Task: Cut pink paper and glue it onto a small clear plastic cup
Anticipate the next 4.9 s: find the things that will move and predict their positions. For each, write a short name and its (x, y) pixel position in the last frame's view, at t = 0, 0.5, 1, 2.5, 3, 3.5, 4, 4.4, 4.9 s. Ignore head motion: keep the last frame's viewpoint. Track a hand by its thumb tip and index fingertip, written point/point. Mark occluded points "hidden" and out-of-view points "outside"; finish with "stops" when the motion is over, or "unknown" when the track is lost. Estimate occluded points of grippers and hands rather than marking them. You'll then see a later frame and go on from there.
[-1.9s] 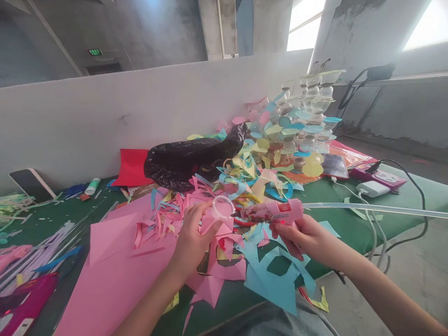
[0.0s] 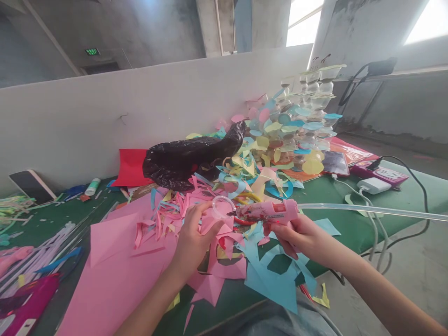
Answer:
pink hot glue gun: (274, 214) (295, 198) (311, 184) (304, 192) stops
small clear plastic cup: (221, 210) (216, 206) (205, 201) (191, 198) (193, 208) (194, 208) (193, 207) (191, 206) (190, 204)
small pink paper square: (220, 224) (220, 224) (220, 224) (214, 218) (196, 195) (200, 194) (189, 199) (190, 197) (194, 199)
left hand: (220, 218)/(214, 207) (216, 214)/(208, 204) (207, 209)/(197, 198) (194, 206)/(189, 196) (200, 206)/(196, 200) (203, 206)/(196, 200) (201, 209)/(197, 203) (200, 206)/(197, 202) (198, 205)/(195, 195)
right hand: (267, 224)/(279, 244) (282, 206)/(286, 226) (307, 189)/(312, 190) (231, 196)/(235, 202) (213, 183)/(215, 185) (211, 179)/(208, 180) (191, 223)/(185, 195) (192, 219)/(187, 184) (215, 171)/(206, 169)

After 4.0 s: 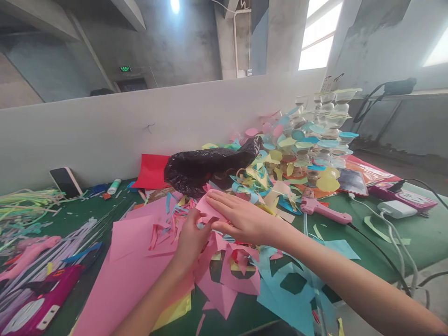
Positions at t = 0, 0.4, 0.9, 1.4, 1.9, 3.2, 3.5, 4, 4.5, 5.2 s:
small clear plastic cup: (208, 212) (207, 211) (206, 210) (214, 211) (216, 214) (217, 215) (217, 215) (219, 213) stops
small pink paper square: (211, 204) (212, 202) (215, 204) (220, 207) (221, 211) (223, 211) (223, 211) (226, 208) (229, 209) (230, 210)
left hand: (217, 216)/(212, 210) (216, 213)/(213, 208) (215, 212)/(211, 201) (216, 216)/(210, 204) (217, 217)/(213, 205) (220, 219)/(218, 205) (221, 220)/(218, 206) (221, 221)/(223, 204) (219, 222)/(230, 206) (220, 223)/(227, 208)
right hand: (210, 228)/(203, 201) (212, 223)/(207, 190) (234, 180)/(222, 177) (235, 180)/(209, 191) (232, 186)/(206, 198) (233, 183)/(206, 196) (233, 183)/(205, 199) (235, 181)/(214, 196) (234, 181)/(221, 201) (235, 179)/(213, 196)

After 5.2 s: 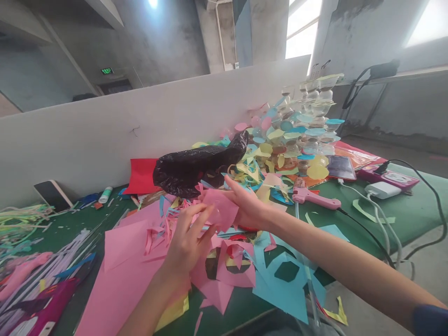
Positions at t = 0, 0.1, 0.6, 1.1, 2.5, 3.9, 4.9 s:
small clear plastic cup: (211, 215) (211, 219) (222, 240) (205, 220) (201, 208) (175, 199) (179, 198)
small pink paper square: (219, 209) (218, 214) (228, 244) (212, 218) (201, 205) (177, 195) (180, 195)
red-handled scissors: hidden (243, 221) (243, 221) (243, 221) (243, 221) (235, 206) (228, 215)
left hand: (212, 223)/(216, 207) (213, 226)/(215, 210) (230, 248)/(230, 236) (210, 226)/(211, 212) (201, 212)/(194, 202) (168, 196)/(171, 191) (180, 199)/(175, 205)
right hand: (223, 176)/(202, 196) (228, 172)/(207, 186) (234, 169)/(217, 179) (220, 180)/(211, 190) (216, 198)/(216, 196) (230, 210)/(244, 210) (228, 222)/(229, 208)

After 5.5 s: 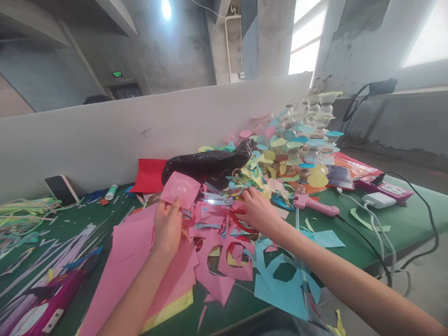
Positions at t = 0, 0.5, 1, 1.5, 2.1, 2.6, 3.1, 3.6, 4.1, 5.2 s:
small clear plastic cup: (180, 194) (188, 195) (193, 195) (192, 196) (195, 196) (196, 196) (197, 197) (198, 197) (199, 197) (202, 200)
small pink paper square: (181, 190) (189, 192) (195, 193) (194, 192) (198, 193) (199, 193) (198, 193) (199, 194) (201, 193) (203, 196)
left hand: (182, 194)/(178, 198) (187, 195)/(184, 191) (191, 198)/(188, 201) (190, 198)/(190, 200) (193, 199)/(192, 200) (192, 198)/(191, 200) (188, 195)/(189, 194) (193, 197)/(194, 198) (195, 197)/(192, 204) (198, 200)/(195, 193)
right hand: (236, 211)/(240, 201) (226, 211)/(236, 205) (221, 222)/(232, 214) (220, 218)/(233, 215) (221, 217)/(231, 215) (218, 215)/(234, 217) (220, 219)/(233, 215) (222, 215)/(238, 215) (222, 215)/(239, 216) (226, 216)/(241, 214)

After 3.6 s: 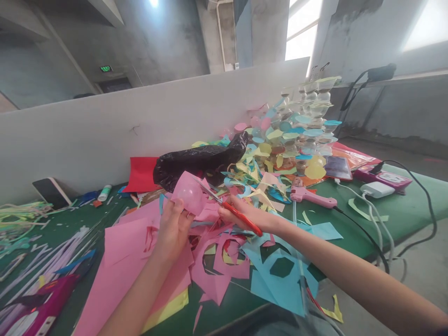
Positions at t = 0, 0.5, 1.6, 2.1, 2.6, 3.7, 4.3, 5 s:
left hand: (182, 196)/(185, 197) (185, 196)/(183, 203) (189, 199)/(187, 192) (182, 195)/(176, 190) (183, 196)/(175, 191) (178, 195)/(169, 193) (186, 197)/(176, 192) (188, 197)/(181, 193)

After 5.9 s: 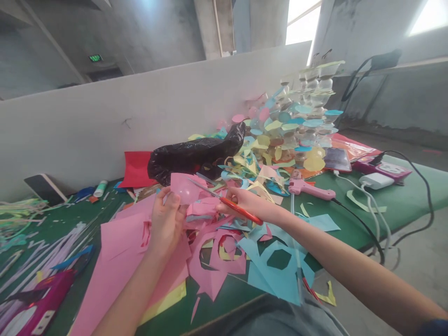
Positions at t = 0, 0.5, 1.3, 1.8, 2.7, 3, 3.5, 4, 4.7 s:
small pink paper square: (188, 189) (192, 189) (188, 187) (191, 188) (190, 190) (192, 193) (195, 192) (194, 196) (193, 198)

